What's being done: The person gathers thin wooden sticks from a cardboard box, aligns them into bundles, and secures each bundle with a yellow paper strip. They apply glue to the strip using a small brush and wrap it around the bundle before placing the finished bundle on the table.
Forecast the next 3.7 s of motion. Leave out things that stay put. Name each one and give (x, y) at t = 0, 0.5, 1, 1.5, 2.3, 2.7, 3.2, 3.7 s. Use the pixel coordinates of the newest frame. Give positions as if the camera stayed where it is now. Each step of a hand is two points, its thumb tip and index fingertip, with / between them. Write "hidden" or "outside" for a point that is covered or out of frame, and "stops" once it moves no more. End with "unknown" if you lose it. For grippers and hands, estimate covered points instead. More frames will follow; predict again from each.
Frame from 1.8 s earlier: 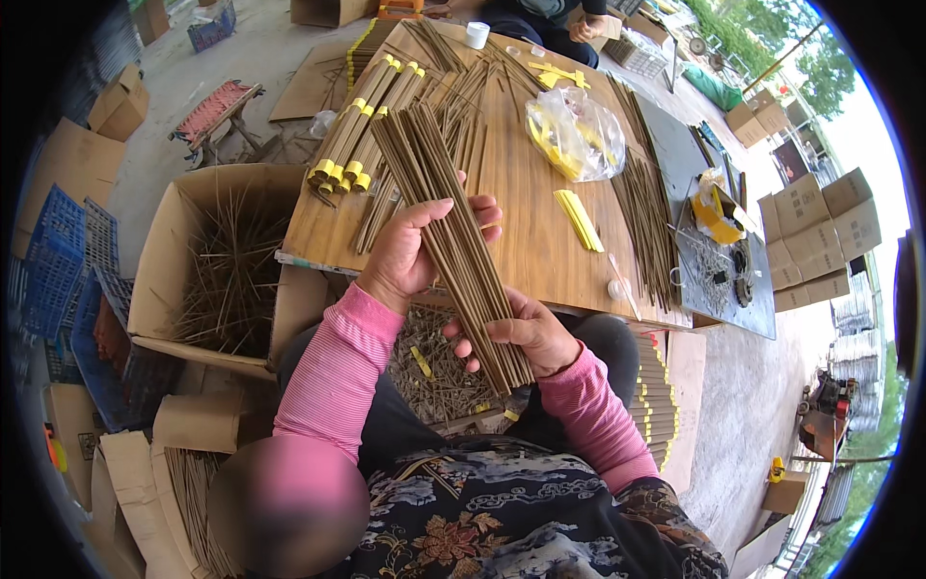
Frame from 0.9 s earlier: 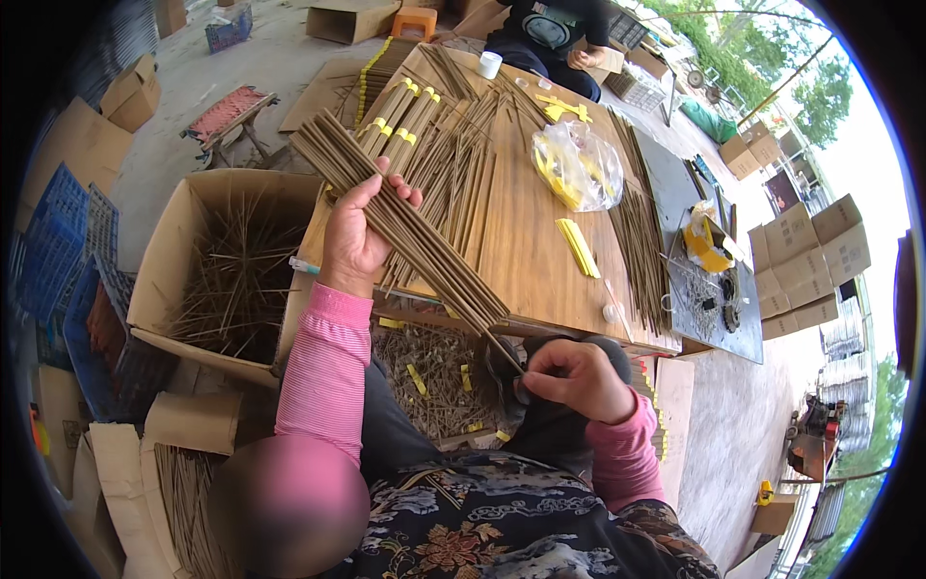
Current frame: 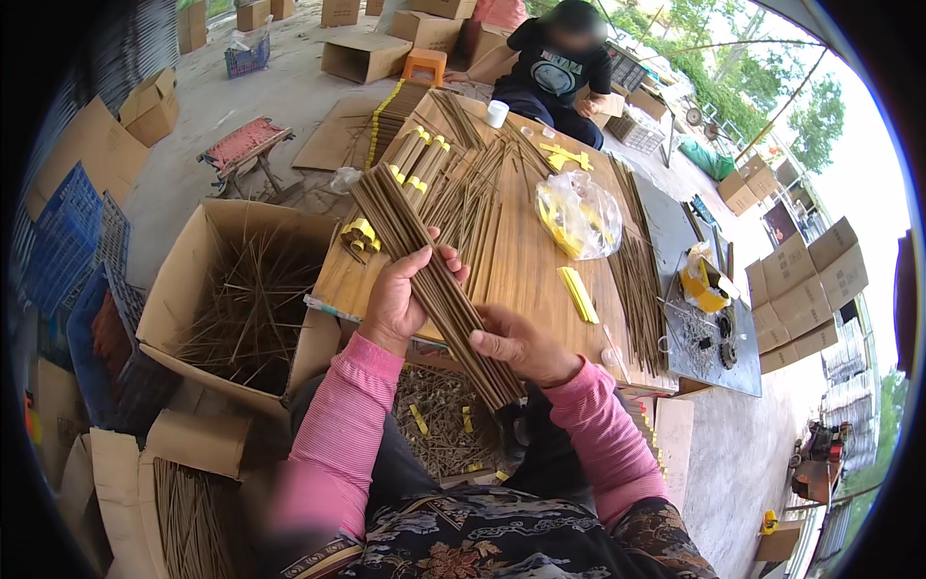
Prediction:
bundle of thin wooden sticks: (434, 282) (459, 296) (471, 292) (479, 292) (478, 245) (528, 226) (524, 209) (487, 289)
left hand: (429, 250)/(438, 232) (448, 282)/(476, 261) (469, 274)/(488, 256) (479, 269)/(502, 260) (519, 256)/(505, 223) (588, 247)/(577, 207) (579, 224)/(567, 208) (495, 234)/(490, 241)
right hand: (475, 333)/(464, 315) (493, 370)/(463, 360) (500, 371)/(471, 360) (506, 367)/(478, 360) (489, 358)/(498, 335) (503, 288)/(508, 273) (504, 308)/(505, 298) (486, 348)/(482, 351)

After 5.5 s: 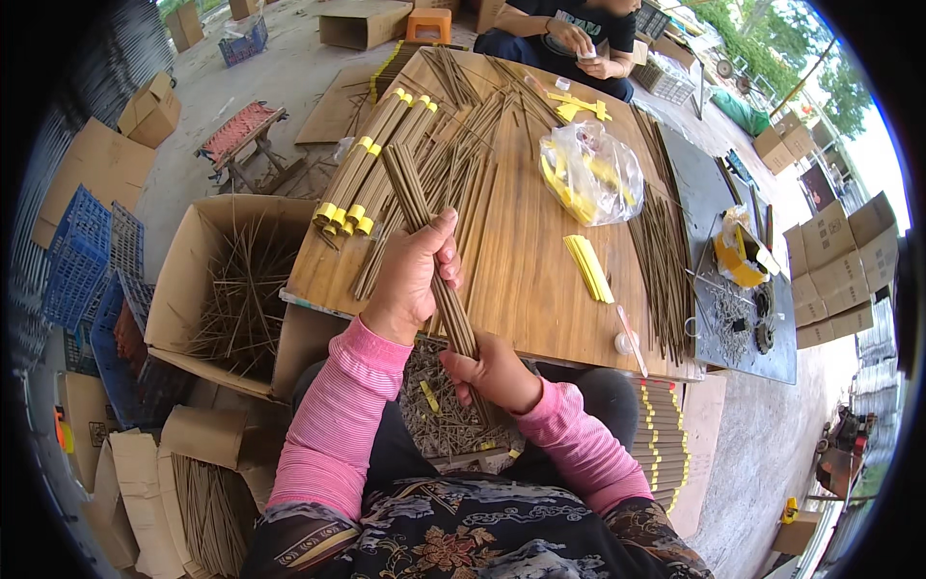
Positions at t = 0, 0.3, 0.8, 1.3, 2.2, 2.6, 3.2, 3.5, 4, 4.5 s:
left hand: (446, 209)/(441, 238) (440, 210)/(440, 236) (430, 203)/(436, 230) (422, 195)/(424, 223) (445, 212)/(444, 239) (441, 209)/(445, 234) (440, 204)/(436, 233) (427, 199)/(421, 228) (445, 216)/(445, 243) (443, 213)/(440, 245)
right hand: (444, 357)/(451, 358) (446, 364)/(450, 367) (442, 361)/(456, 371) (440, 369)/(449, 380) (451, 361)/(457, 373) (448, 365)/(461, 377) (440, 356)/(450, 360) (441, 366)/(448, 374) (444, 358)/(445, 363) (438, 359)/(453, 366)

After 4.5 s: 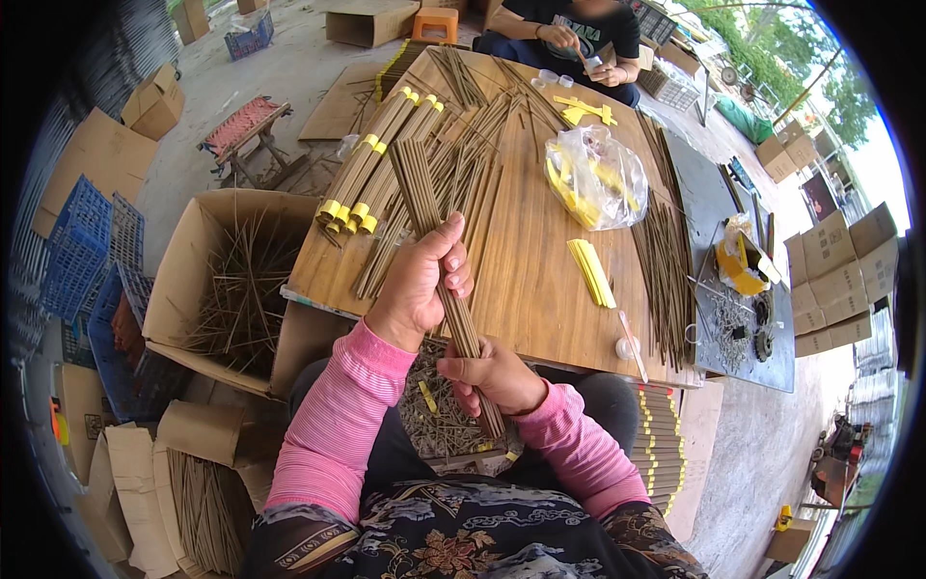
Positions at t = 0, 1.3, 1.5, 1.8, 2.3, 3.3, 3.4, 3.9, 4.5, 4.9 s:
bundle of thin wooden sticks: (449, 287) (311, 282) (335, 285) (347, 284) (358, 282) (374, 290) (375, 291) (388, 296) stops
left hand: (451, 214)/(446, 246) (277, 221)/(293, 250) (304, 220)/(317, 249) (325, 222)/(340, 253) (337, 220)/(352, 249) (363, 217)/(375, 241) (363, 218)/(375, 243) (365, 216)/(379, 253) (362, 214)/(382, 248) (369, 216)/(383, 246)
right hand: (441, 361)/(455, 368) (441, 414)/(447, 406) (461, 303)/(469, 306) (463, 275)/(478, 280) (462, 269)/(472, 280) (418, 366)/(411, 336) (418, 367)/(413, 337) (429, 365)/(423, 338) stops

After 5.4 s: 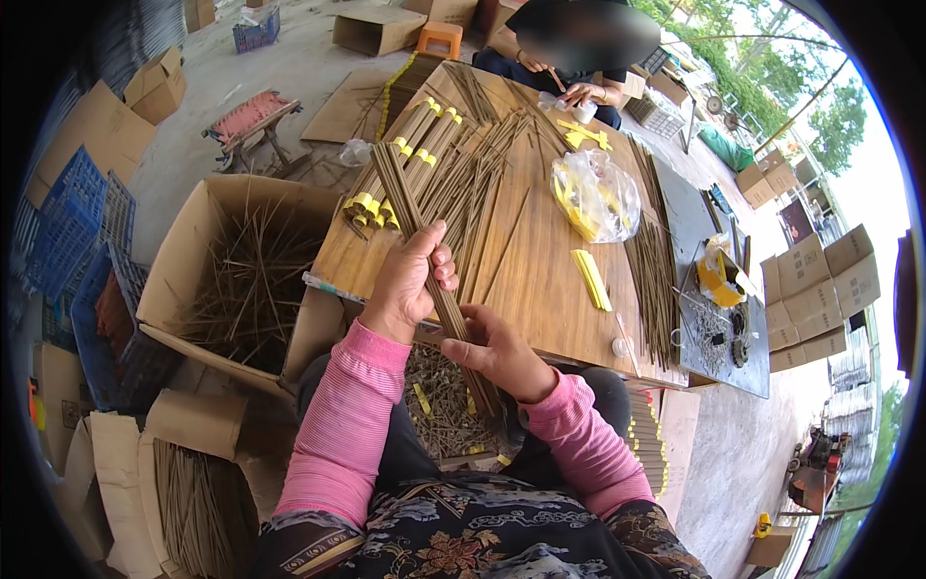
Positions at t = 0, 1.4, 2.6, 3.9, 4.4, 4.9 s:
bundle of thin wooden sticks: (438, 284) (555, 177) (554, 311) (349, 332) (334, 291) (359, 308)
single thin wooden stick: hidden hidden hidden (434, 383) (530, 278) (502, 254)
left hand: (439, 220)/(430, 244) (635, 256)/(605, 250) (601, 274)/(578, 295) (330, 267)/(347, 306) (326, 244)/(334, 287) (375, 271)/(381, 314)
right hand: (450, 346)/(456, 318) (512, 298)/(518, 281) (517, 424)/(520, 417) (533, 446)/(542, 441) (526, 313)/(523, 322) (476, 301)/(478, 291)

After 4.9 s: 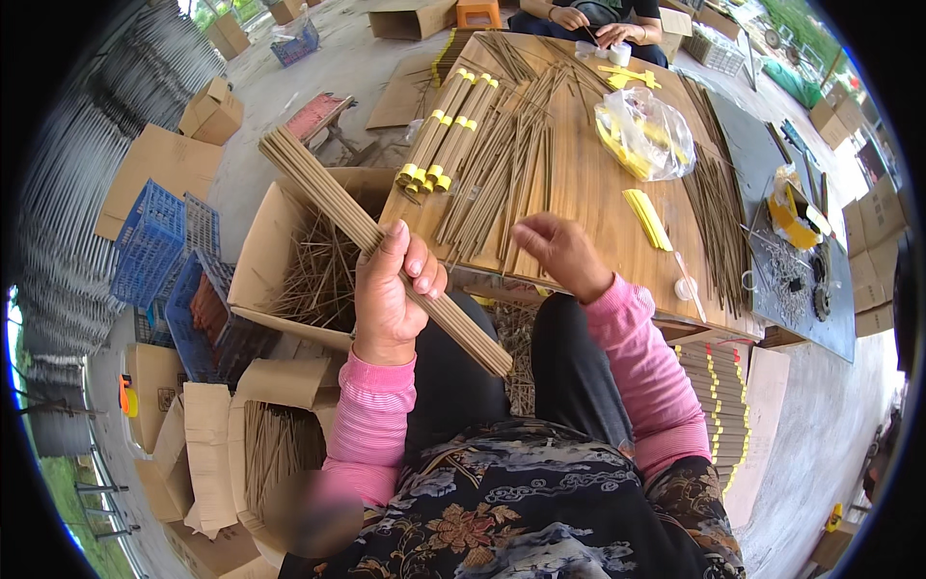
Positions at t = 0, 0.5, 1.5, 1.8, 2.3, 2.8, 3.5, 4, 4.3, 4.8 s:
bundle of thin wooden sticks: (383, 252) (430, 307) (425, 281) (429, 283) (450, 293) (408, 297) (402, 269) (433, 268) (423, 295) (402, 269)
single thin wooden stick: hidden hidden hidden hidden hidden (505, 365) (577, 214) stops
left hand: (393, 220)/(403, 255) (379, 228)/(398, 273) (475, 284)/(483, 310) (481, 286)/(491, 320) (485, 281)/(490, 301) (365, 232)/(385, 265) (383, 228)/(397, 262) (433, 231)/(443, 275) (360, 218)/(383, 251) (442, 267)/(460, 296)
right hand: (517, 245)/(523, 236) (501, 371)/(524, 361) (517, 380)/(537, 363) (518, 379)/(534, 363) (525, 387)/(535, 371) (559, 410)/(562, 394) (573, 244)/(580, 253) (482, 361)/(489, 359) (492, 364)/(513, 354) (489, 371)/(513, 350)

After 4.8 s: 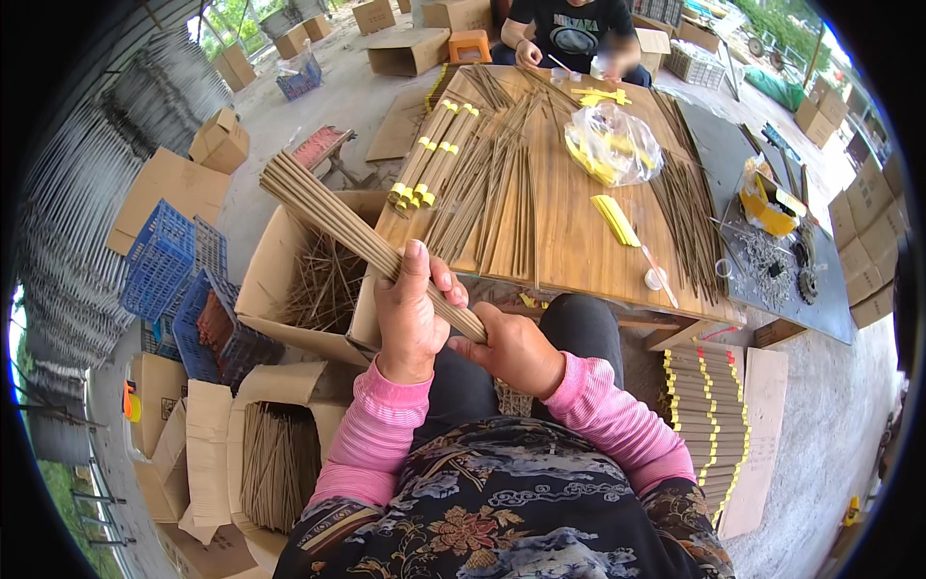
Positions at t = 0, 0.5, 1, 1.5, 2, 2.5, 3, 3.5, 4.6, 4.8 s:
bundle of thin wooden sticks: (379, 252) (376, 252) (381, 252) (367, 269) (368, 255) (382, 244) (395, 193) (494, 161) (519, 150) (521, 150)
single thin wooden stick: hidden hidden hidden (450, 319) (559, 227) (529, 221) hidden hidden hidden hidden
left hand: (406, 242)/(424, 269) (409, 248)/(426, 273) (414, 247)/(431, 271) (336, 223)/(360, 252) (352, 222)/(365, 250) (376, 219)/(386, 246) (435, 183)/(440, 209) (539, 117)/(528, 137) (569, 89)/(556, 115) (560, 94)/(546, 120)
right hand: (458, 346)/(480, 328) (465, 336)/(484, 325) (469, 337)/(480, 325) (517, 371)/(525, 361) (564, 274)/(571, 281) (531, 240)/(534, 236) (477, 269)/(475, 235) (513, 235)/(525, 235) (520, 224)/(526, 223) (516, 223)/(519, 223)

